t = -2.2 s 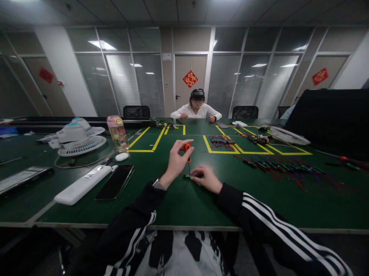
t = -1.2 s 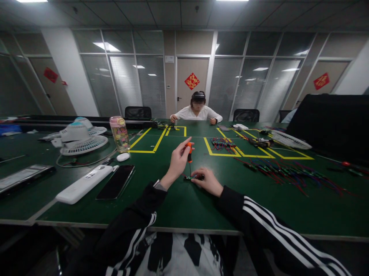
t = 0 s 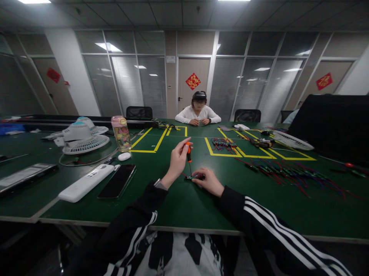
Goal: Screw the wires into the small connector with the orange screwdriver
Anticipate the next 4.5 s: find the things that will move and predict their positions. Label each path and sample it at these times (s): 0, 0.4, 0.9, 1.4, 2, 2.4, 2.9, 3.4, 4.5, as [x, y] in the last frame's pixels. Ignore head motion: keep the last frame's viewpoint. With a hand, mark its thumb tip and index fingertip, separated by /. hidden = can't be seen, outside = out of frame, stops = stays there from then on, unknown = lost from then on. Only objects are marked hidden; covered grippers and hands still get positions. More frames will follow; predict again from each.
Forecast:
left hand: [188, 146]/[191, 139] [190, 146]/[192, 138] [192, 147]/[193, 140] [190, 146]/[192, 138] [193, 148]/[196, 140] [193, 148]/[194, 140] [195, 150]/[198, 142] [195, 149]/[195, 139] [194, 147]/[195, 141]

